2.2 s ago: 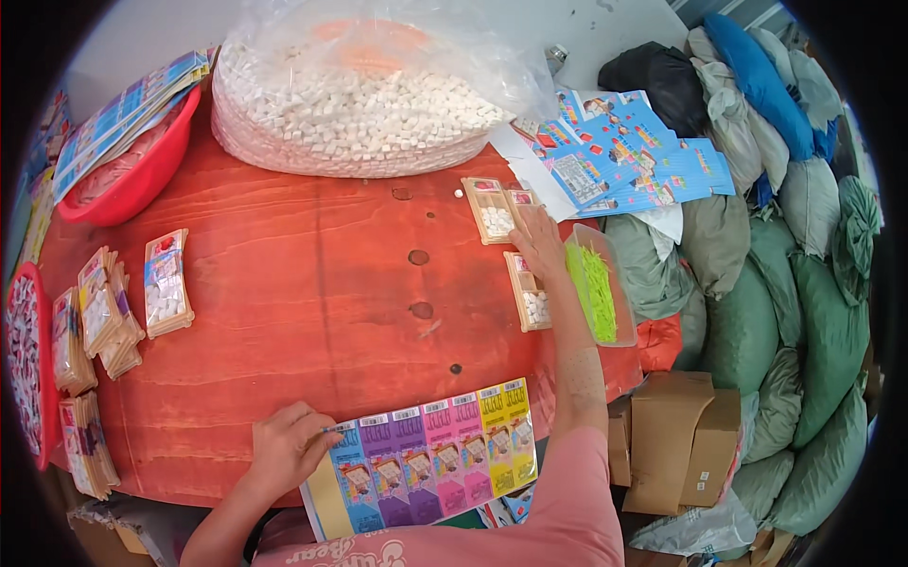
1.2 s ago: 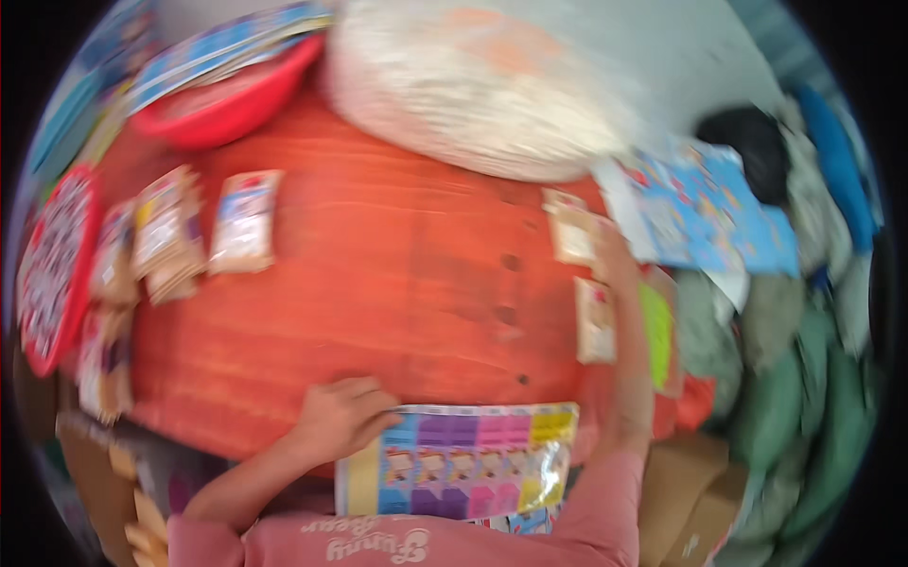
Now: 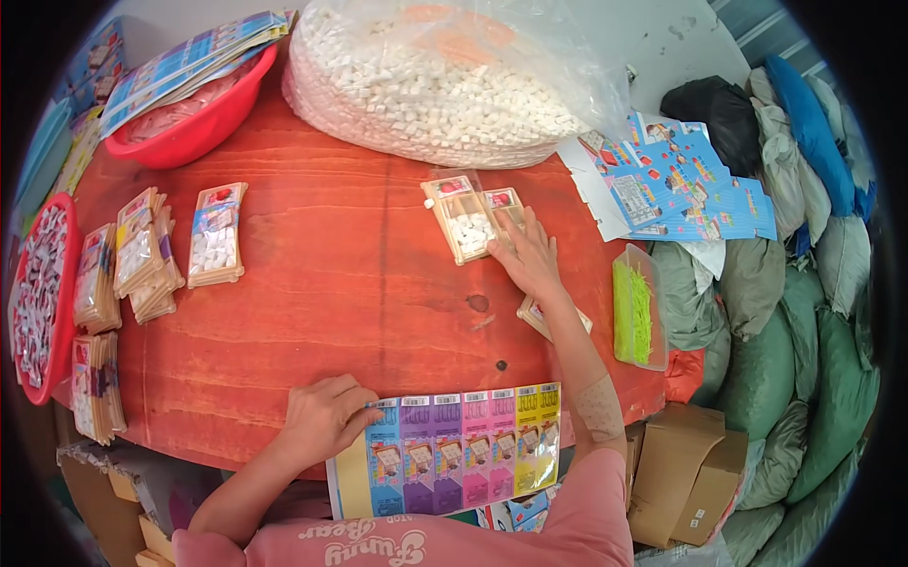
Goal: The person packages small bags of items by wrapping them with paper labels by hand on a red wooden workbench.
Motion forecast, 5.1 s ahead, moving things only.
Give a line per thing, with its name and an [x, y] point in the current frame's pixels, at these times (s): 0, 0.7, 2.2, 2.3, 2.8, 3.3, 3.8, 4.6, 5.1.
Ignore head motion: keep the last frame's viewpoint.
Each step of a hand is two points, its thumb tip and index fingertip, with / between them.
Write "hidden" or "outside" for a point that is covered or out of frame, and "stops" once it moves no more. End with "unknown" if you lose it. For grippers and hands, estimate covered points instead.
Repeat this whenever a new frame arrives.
sheet of colorful sticker labels: [445, 454] [436, 454] [398, 468] [401, 459] [507, 415] [515, 410] stops
beige tray of white candies: hidden [348, 343] [348, 343] [348, 343] [362, 327] [332, 378] [284, 427] [284, 427] [241, 475]
blue sticker label: [384, 458] [384, 458] [355, 473] [360, 470] [545, 361] [504, 375] [319, 418] [271, 440] [255, 457]
left hand: [376, 413]/[368, 404] [382, 411]/[373, 402] [329, 397]/[333, 396] [333, 394]/[334, 392] [449, 358]/[458, 332] [365, 399]/[373, 362] [262, 428]/[257, 392] [235, 444]/[218, 437] [231, 467]/[228, 461]

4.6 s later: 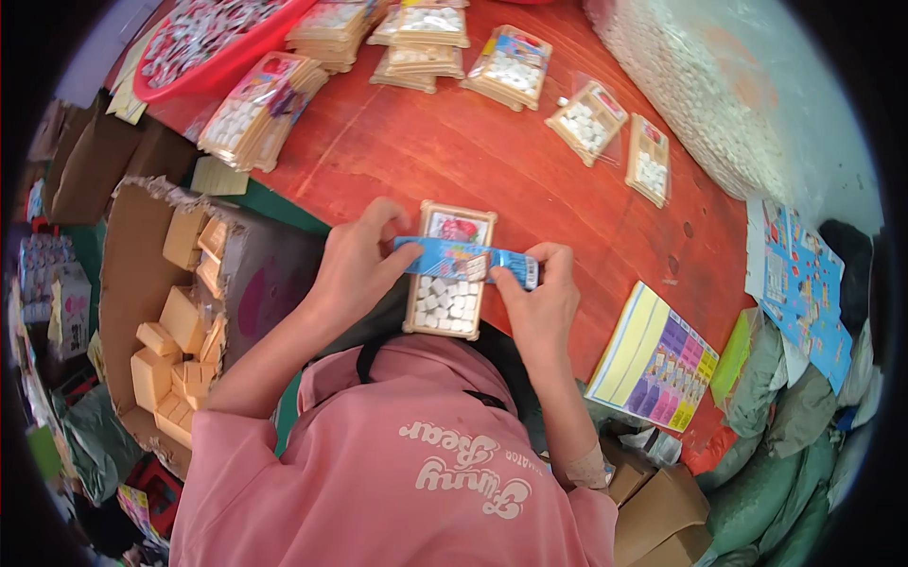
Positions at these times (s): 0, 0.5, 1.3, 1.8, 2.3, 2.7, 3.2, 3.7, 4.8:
sheet of colorful sticker labels: [654, 360] [654, 360] [654, 360] [654, 360] [654, 360] [664, 365] [624, 369] [614, 362] [633, 337]
beige tray of white candies: [450, 272] [412, 279] [418, 279] [432, 277] [524, 49] [491, 48] [518, 53] stops
blue sticker label: [465, 262] [436, 270] [427, 262] [437, 259] [538, 36] [499, 40] [528, 43] stops
purple sticker label: [653, 363] [653, 363] [653, 363] [653, 363] [653, 363] [653, 363] [653, 363] [602, 359] [662, 350]
left hand: [411, 248]/[396, 231] [384, 269]/[376, 263] [402, 272]/[428, 280] [414, 249]/[440, 260] [526, 22]/[509, 4] [488, 16]/outside [619, 299]/[611, 281] [609, 294]/[598, 288] [606, 155]/[618, 116]
right hand: [499, 269]/[531, 258] [458, 276]/[491, 259] [436, 261]/[438, 268] [446, 258]/[466, 240] [533, 289]/[542, 280] [611, 370]/[631, 353] [565, 398]/[585, 370] [624, 320]/[633, 293] [712, 371]/[713, 373]

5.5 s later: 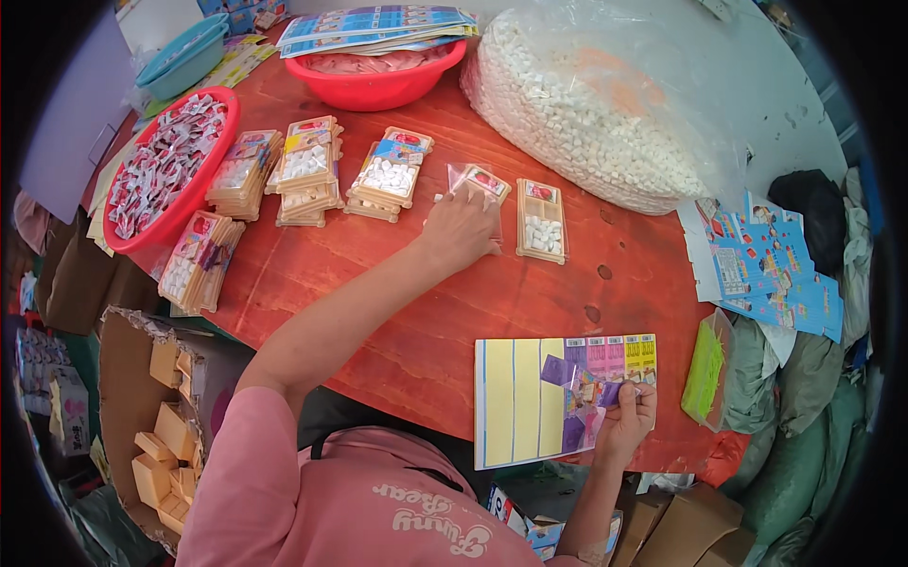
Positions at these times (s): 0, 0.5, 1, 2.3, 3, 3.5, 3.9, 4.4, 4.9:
beige tray of white candies: [472, 201] [472, 201] [472, 201] [472, 201] [472, 201] [472, 201] [471, 207] [405, 327] [407, 333]
purple sticker label: [585, 384] [583, 387] [577, 381] [572, 384] [566, 373] [565, 377] [563, 380] [571, 357] [572, 344]
clear plastic tray lid: [474, 208] [467, 297] [455, 330] [455, 330] [463, 308] [467, 200] [471, 204] [406, 324] [407, 331]
left hand: [493, 238]/[490, 203] [482, 307]/[503, 285] [440, 214]/[445, 205] [477, 256]/[480, 249] [475, 328]/[458, 270] [485, 209]/[464, 169] [493, 205]/[465, 177] [438, 328]/[388, 295] [537, 465]/[561, 422]
right hand: [628, 385]/[634, 389] [630, 382]/[634, 381] [611, 369]/[617, 368] [604, 370]/[610, 368] [595, 357]/[600, 356] [593, 360]/[600, 361] [594, 364]/[601, 365] [606, 336]/[606, 335] [600, 313]/[606, 309]

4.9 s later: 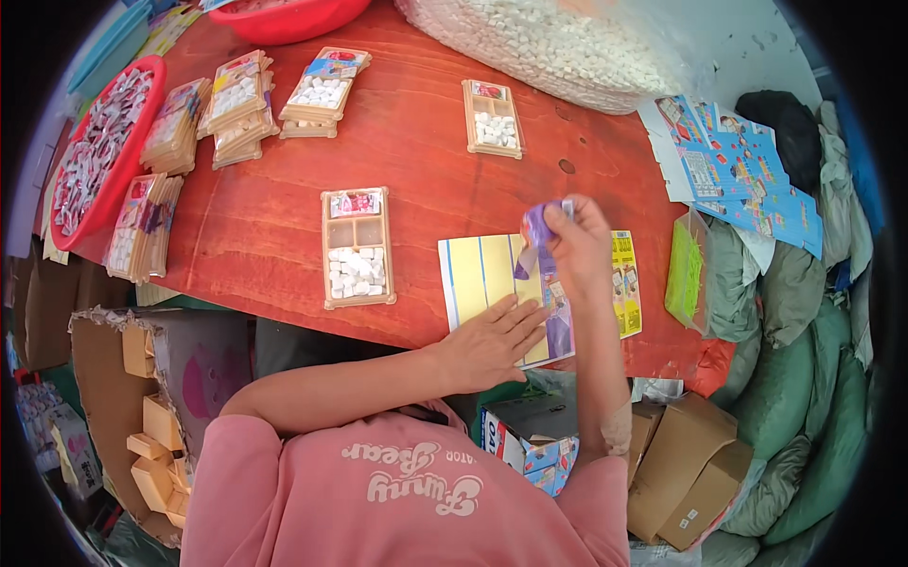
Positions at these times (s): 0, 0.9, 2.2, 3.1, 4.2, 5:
beige tray of white candies: [357, 248] [357, 248] [357, 248] [283, 327] [265, 338] [275, 178]
purple sticker label: [538, 238] [450, 223] [385, 229] [299, 309] [264, 319] [274, 156]
clear plastic tray lid: [357, 245] [357, 245] [357, 245] [282, 327] [258, 341] [276, 178]
left hand: [523, 375]/[540, 325] [312, 232]/[311, 208] [327, 228]/[322, 209] [252, 326]/[252, 324] [263, 324]/[286, 311] [240, 162]/[260, 159]
right hand: [564, 201]/[570, 196] [479, 184]/[490, 167] [416, 227]/[446, 216] [312, 300]/[330, 276] [255, 309]/[268, 306] [343, 275]/[339, 271]

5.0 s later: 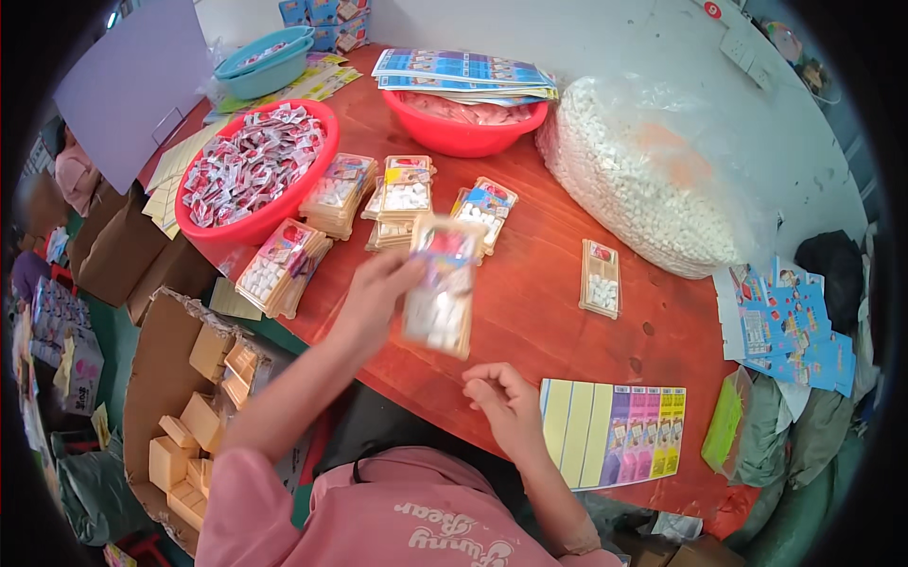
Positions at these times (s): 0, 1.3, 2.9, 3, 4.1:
beige tray of white candies: [441, 285] [488, 196] stops
beige tray of white candies: [600, 278] [600, 278] [427, 383] [424, 385] [405, 403]
purple sticker label: [444, 265] [496, 183] stops
purple sticker label: [617, 435] [611, 436] [523, 379] [511, 377] [418, 390]
clear plastic tray lid: [441, 285] [488, 195] stops
left hand: [418, 260]/[431, 262] [596, 382]/[593, 379] [455, 429]/[446, 368] [454, 435]/[440, 365] [371, 392]/[377, 393]
right hand: [473, 383]/[469, 377] [623, 399]/[619, 380] [582, 371]/[600, 346] [568, 369]/[586, 344] [436, 387]/[460, 370]

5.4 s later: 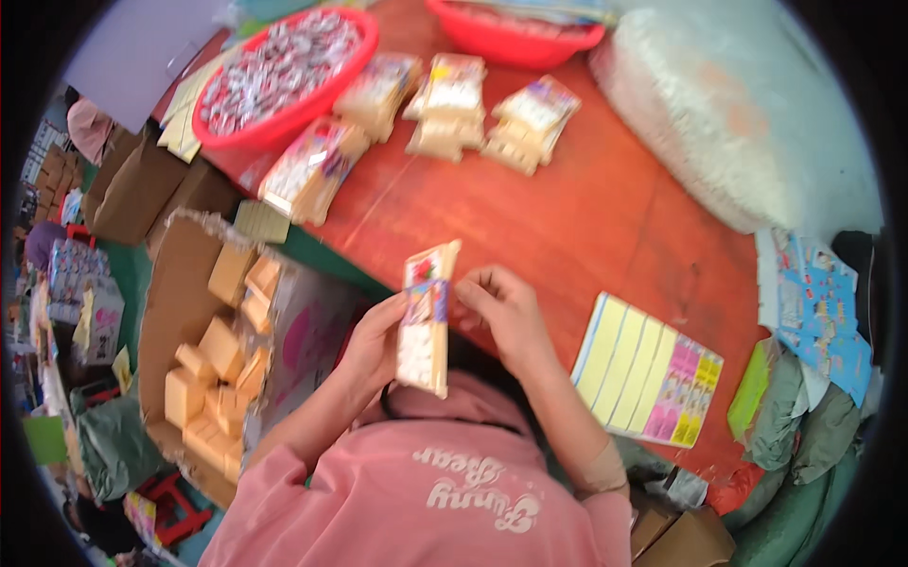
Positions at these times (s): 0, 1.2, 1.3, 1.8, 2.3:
sheet of colorful sticker labels: [645, 373] [648, 376] [641, 387] [632, 163] outside
beige tray of white candies: [427, 316] [589, 109] stops
purple sticker label: [427, 301] [593, 98] stops
left hand: [401, 294]/[427, 292] [569, 316]/[567, 303] [577, 331]/[575, 317] [532, 297]/[531, 289] [532, 312]/[539, 304]
right hand: [458, 289]/[458, 288] [643, 363]/[656, 310] [639, 378]/[656, 325] [687, 126]/[675, 119] [588, 5]/[584, 9]

